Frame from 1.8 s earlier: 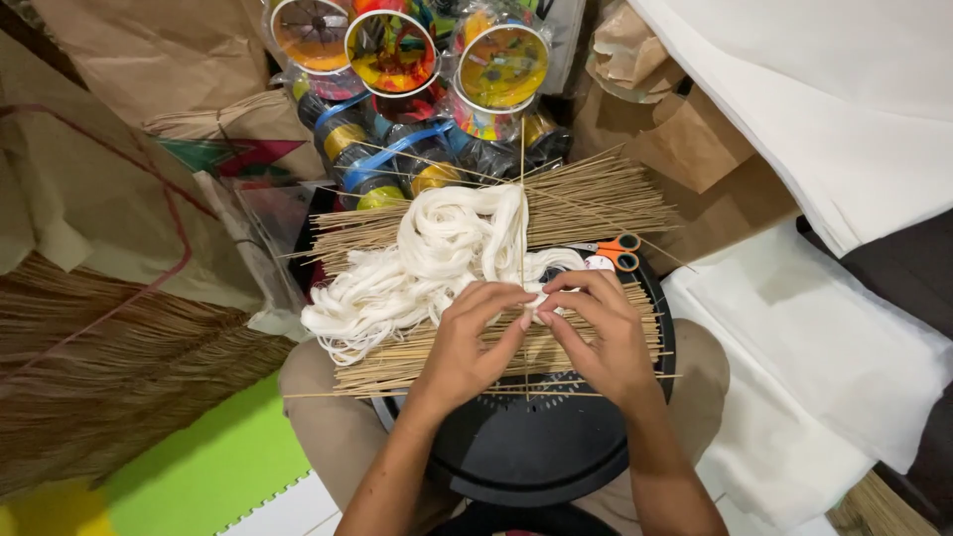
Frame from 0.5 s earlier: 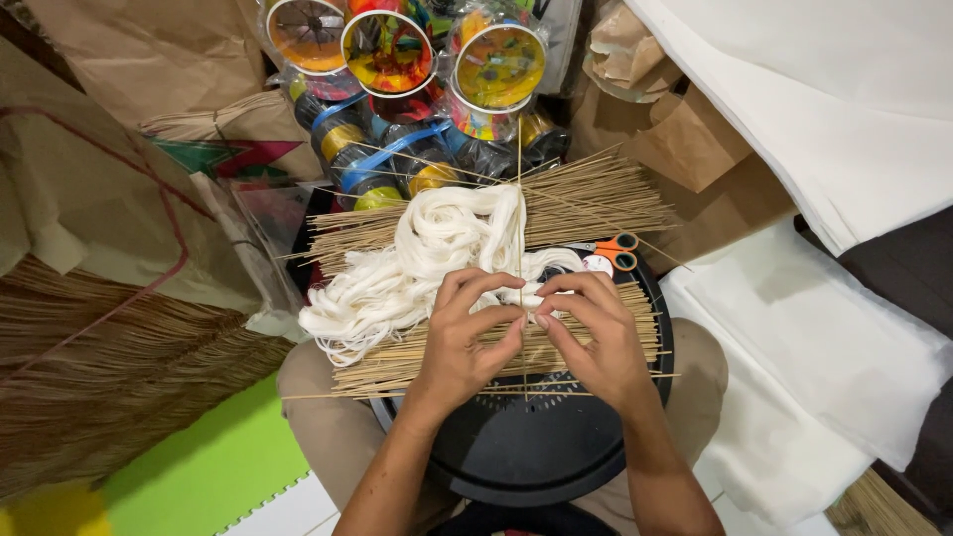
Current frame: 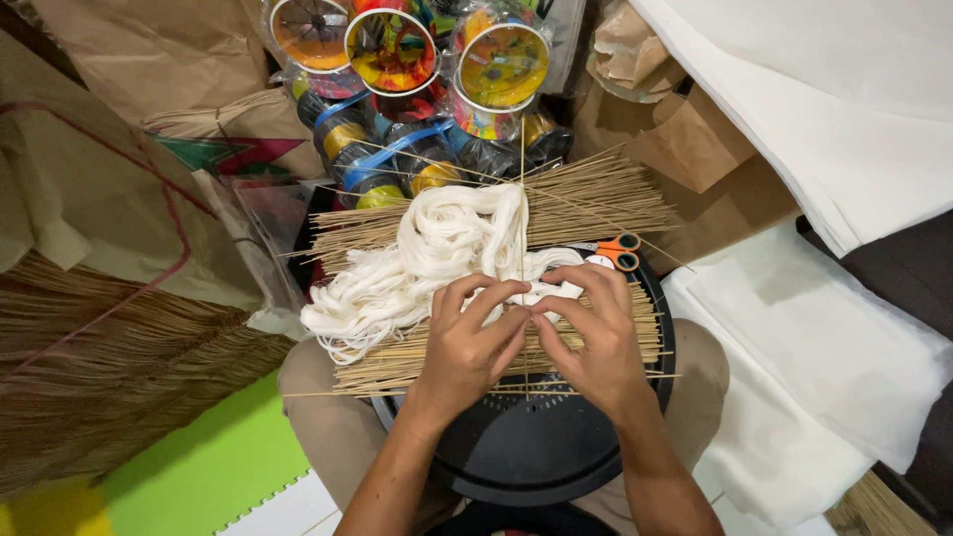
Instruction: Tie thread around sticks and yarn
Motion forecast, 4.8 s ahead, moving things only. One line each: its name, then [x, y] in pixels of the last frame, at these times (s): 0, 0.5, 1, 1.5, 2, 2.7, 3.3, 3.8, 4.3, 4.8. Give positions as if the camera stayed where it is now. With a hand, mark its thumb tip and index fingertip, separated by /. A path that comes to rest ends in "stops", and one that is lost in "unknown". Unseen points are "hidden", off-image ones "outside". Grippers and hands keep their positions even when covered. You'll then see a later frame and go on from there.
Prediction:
thin white thread: [530, 310] [534, 314] [537, 318] [533, 318] [538, 319] [521, 308] [548, 322] [546, 322] [537, 317] [549, 322]
left hand: [526, 315]/[530, 315] [525, 316]/[527, 318] [530, 321]/[532, 325] [528, 322]/[529, 326] [536, 327]/[535, 315] [475, 291]/[482, 302] [544, 336]/[545, 318] [536, 334]/[533, 337] [509, 325]/[508, 329] [541, 333]/[541, 327]
right hand: [536, 310]/[533, 307] [544, 312]/[540, 306] [543, 314]/[544, 316] [540, 316]/[537, 316] [544, 313]/[542, 316] [563, 309]/[559, 315] [556, 311]/[552, 320] [560, 313]/[559, 320] [568, 308]/[563, 316] [561, 313]/[556, 319]

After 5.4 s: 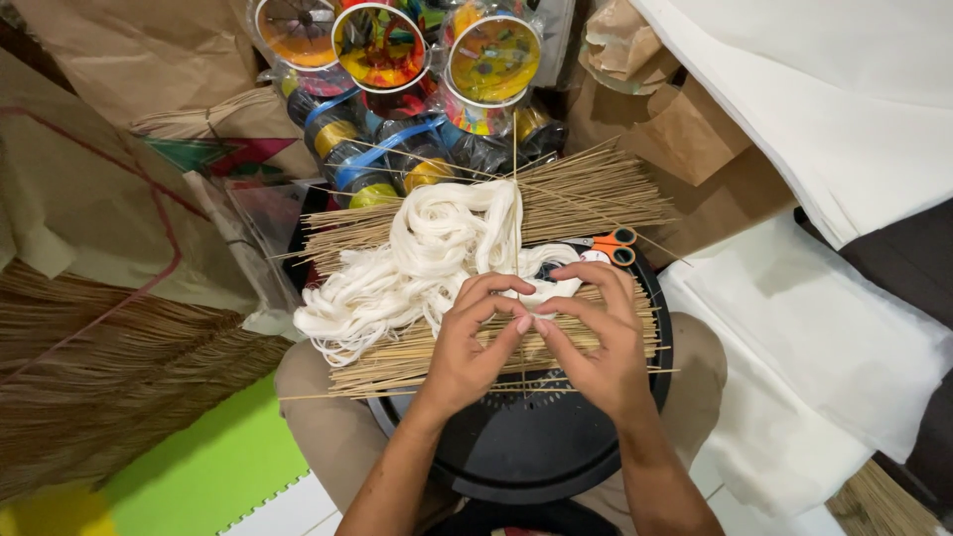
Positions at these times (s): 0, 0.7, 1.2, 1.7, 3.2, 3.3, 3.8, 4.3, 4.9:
thin white thread: [532, 317] [545, 298] [516, 314] [523, 304] [514, 297] [516, 300] [524, 363] [534, 376] [528, 374]
left hand: [528, 318]/[531, 322] [505, 312]/[502, 317] [509, 313]/[508, 320] [487, 302]/[488, 311] [369, 247]/[365, 254] [375, 251]/[365, 258] [423, 267]/[400, 235] [548, 417]/[551, 433] [526, 379]/[516, 379]
right hand: [538, 317]/[535, 311] [622, 283]/[613, 293] [518, 322]/[517, 317] [562, 299]/[557, 308] [579, 297]/[577, 291] [577, 316]/[576, 306] [555, 381]/[561, 376] [544, 385]/[551, 367] [537, 376]/[540, 367]

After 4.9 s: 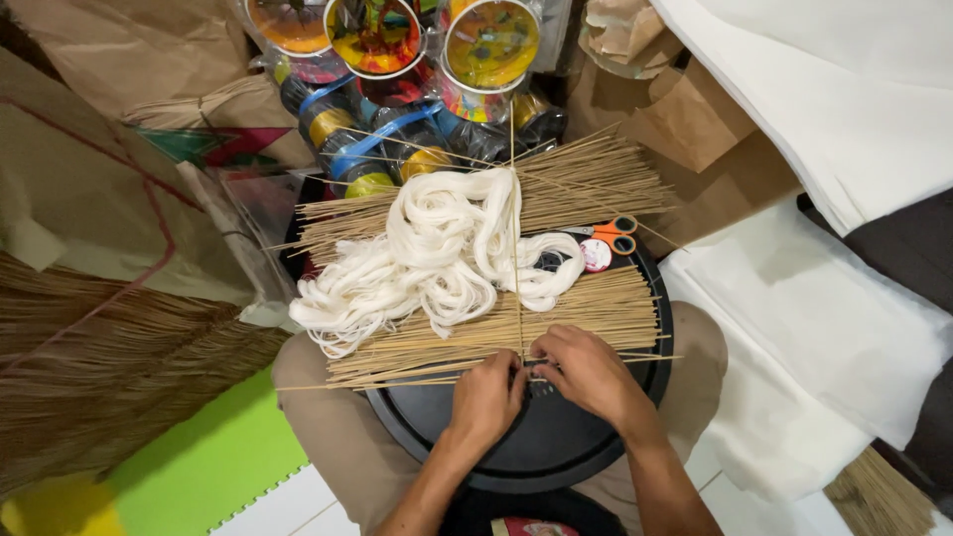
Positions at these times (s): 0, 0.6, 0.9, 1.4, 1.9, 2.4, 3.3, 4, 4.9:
thin white thread: [527, 366] [532, 357] [531, 342] [525, 304] [513, 289] [514, 300] [511, 293] [493, 283] [460, 255]
left hand: [526, 372]/[515, 372] [526, 357]/[526, 359] [527, 340]/[529, 338] [524, 290]/[525, 292] [492, 254]/[496, 255] [492, 255]/[495, 256] [467, 199]/[474, 178] [386, 143]/[389, 123] [421, 198]/[412, 167]
right hand: [537, 368]/[540, 360] [539, 362]/[538, 353] [533, 351]/[528, 343] [532, 318]/[527, 317] [533, 316]/[527, 312] [588, 279]/[635, 204] [516, 327]/[526, 275] [516, 305]/[505, 311] [457, 249]/[449, 247]

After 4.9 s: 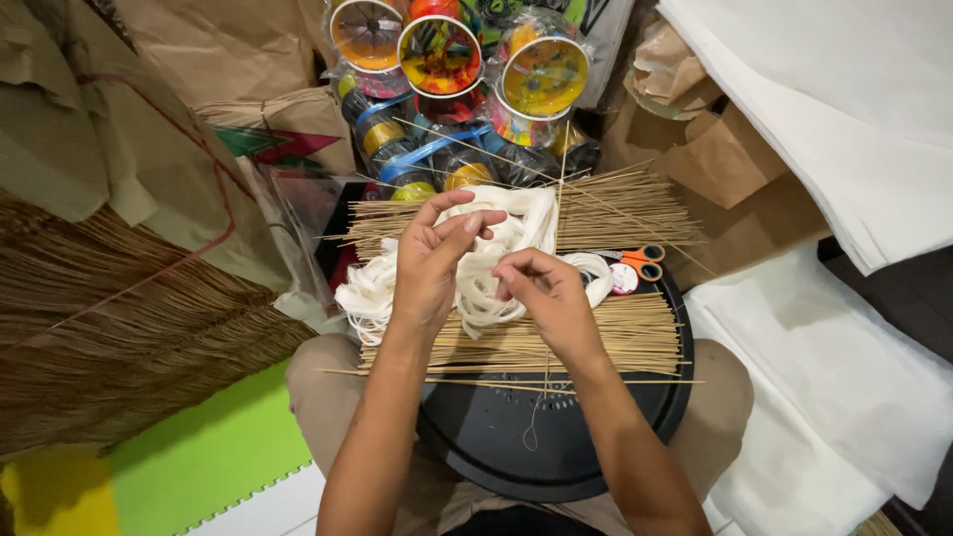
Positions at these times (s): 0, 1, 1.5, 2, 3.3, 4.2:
thin white thread: [503, 277] [509, 259] [511, 262] [509, 268] [506, 269] [500, 271]
left hand: [476, 220]/[469, 192] [511, 257]/[504, 252] [507, 261]/[511, 259] [507, 265]/[512, 266] [499, 265]/[505, 267] [487, 268]/[489, 265]
right hand: [500, 271]/[492, 269] [515, 248]/[503, 238] [520, 250]/[502, 241] [508, 262]/[508, 254] [509, 259]/[507, 260] [507, 271]/[503, 254]

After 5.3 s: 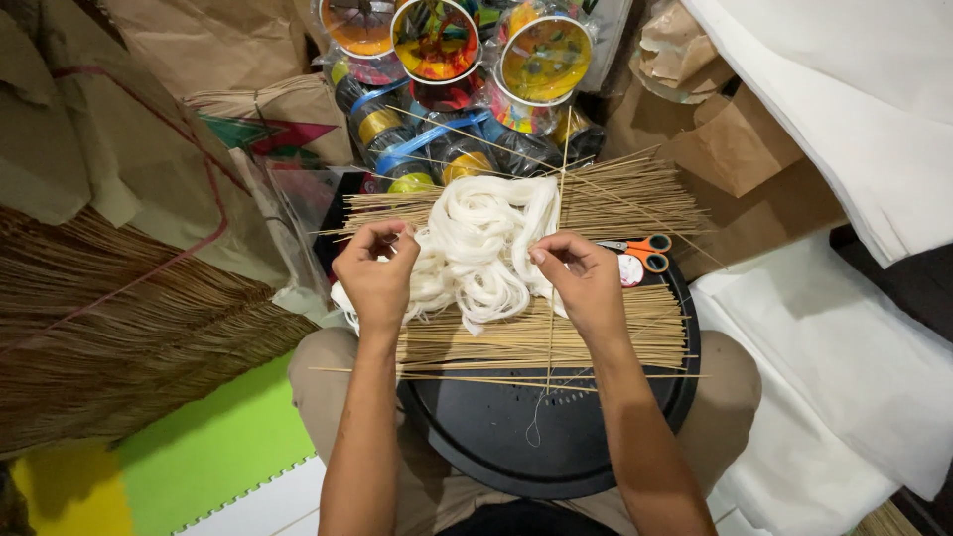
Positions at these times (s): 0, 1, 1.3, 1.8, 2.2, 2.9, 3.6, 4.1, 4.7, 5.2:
thin white thread: [499, 250] [507, 252] [505, 255] [541, 258] [546, 257] [513, 228] [509, 248] [505, 225] [512, 236] [516, 242]
left hand: [407, 234]/[405, 226] [394, 198]/[392, 192] [394, 196]/[391, 189] [423, 233]/[415, 190] [513, 263]/[521, 267] [354, 148]/[376, 159] [513, 239]/[515, 240] [390, 183]/[404, 198] [403, 187]/[410, 193] [512, 248]/[512, 249]
right hand: [532, 254]/[531, 251] [552, 273]/[543, 252] [544, 278]/[536, 265] [550, 261]/[543, 252] [570, 248]/[565, 239] [620, 263]/[614, 260] [502, 261]/[497, 242] [583, 236]/[572, 234] [607, 269]/[601, 268] [525, 287]/[525, 223]

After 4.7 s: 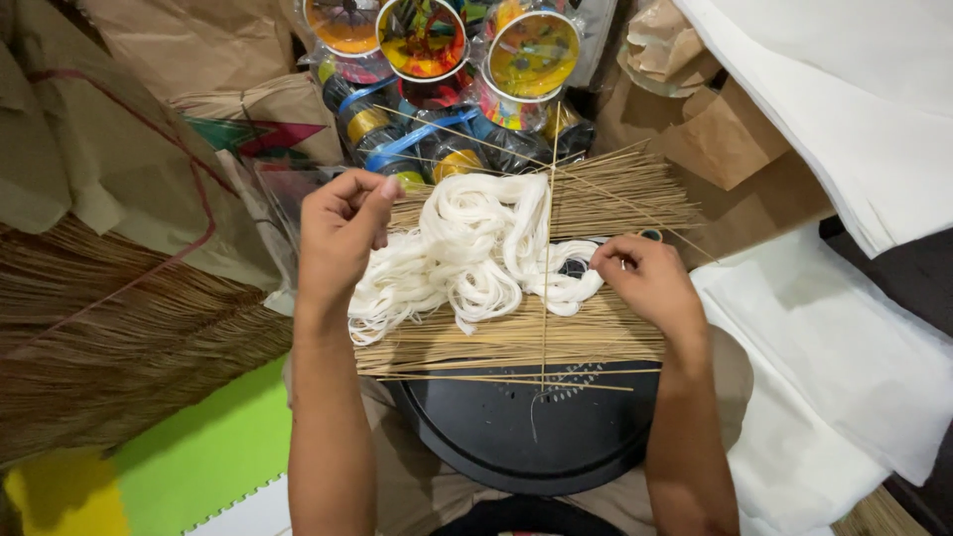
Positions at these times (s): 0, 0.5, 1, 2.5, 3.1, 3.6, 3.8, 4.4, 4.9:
thin white thread: [503, 232] [507, 238] [511, 246] [448, 208] [460, 183] [458, 231] [509, 223] [434, 246] [504, 248]
left hand: [392, 184]/[399, 190] [503, 243]/[502, 244] [478, 243]/[480, 247] [441, 204]/[444, 207] [475, 207]/[497, 221] [368, 97]/[418, 109] [438, 126]/[418, 111] [338, 114]/[392, 135] [534, 303]/[560, 266]
right hand: [599, 263]/[593, 262] [517, 283]/[516, 219] [543, 250]/[531, 245] [452, 217]/[449, 208] [428, 125]/[427, 117] [494, 276]/[481, 294] [541, 225]/[518, 251] [469, 249]/[424, 280] [478, 156]/[448, 178]

